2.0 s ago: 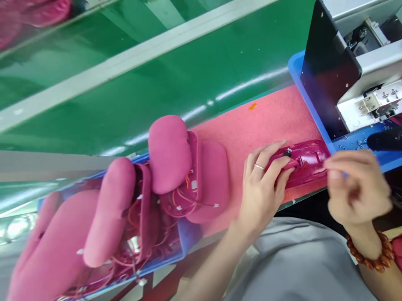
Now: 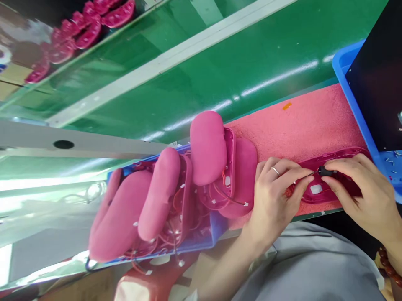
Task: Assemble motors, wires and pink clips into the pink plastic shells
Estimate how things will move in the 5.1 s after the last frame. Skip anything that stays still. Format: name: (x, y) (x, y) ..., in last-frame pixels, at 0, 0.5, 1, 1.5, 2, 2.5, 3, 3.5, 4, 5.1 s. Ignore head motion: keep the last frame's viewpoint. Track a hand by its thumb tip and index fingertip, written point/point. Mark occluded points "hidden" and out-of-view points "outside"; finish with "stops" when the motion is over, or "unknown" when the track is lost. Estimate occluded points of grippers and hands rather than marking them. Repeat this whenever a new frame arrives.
glossy pink plastic shell: (330, 175) (328, 176) (329, 174) (328, 174) (326, 174) (324, 175) (333, 173) (336, 172) (341, 171) (339, 174)
small black motor with wires: (325, 171) (329, 177) (328, 177) (324, 176) (322, 177) (323, 176) (329, 173) hidden hidden (336, 173)
left hand: (311, 175)/(313, 174) (310, 179)/(313, 180) (310, 181)/(313, 182) (307, 180)/(312, 176) (305, 181)/(311, 176) (315, 179)/(318, 171) (324, 172)/(327, 175) (316, 172)/(327, 180) (314, 175)/(328, 183) (333, 175)/(329, 178)
right hand: (326, 176)/(326, 170) (332, 176)/(332, 187) (331, 178)/(323, 174) (331, 177)/(323, 173) (331, 173)/(322, 176) (329, 171)/(321, 171) (335, 168)/(330, 170) (345, 166)/(332, 176) (346, 165)/(335, 174) (350, 164)/(340, 156)

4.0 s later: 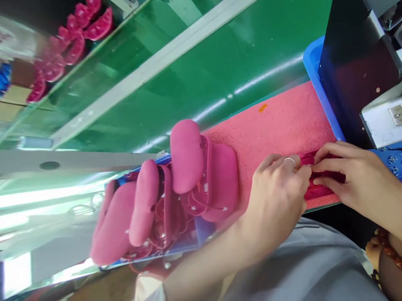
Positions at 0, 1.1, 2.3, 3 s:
glossy pink plastic shell: (315, 174) (313, 177) (301, 182) (300, 181)
small black motor with wires: hidden (310, 176) (297, 181) (295, 181)
left hand: (289, 179)/(303, 187) (308, 178)/(306, 181) (299, 188)/(294, 176) (297, 188)/(294, 178)
right hand: (320, 167)/(310, 176) (321, 167)/(312, 159) (302, 183)/(301, 175) (307, 194)/(300, 188)

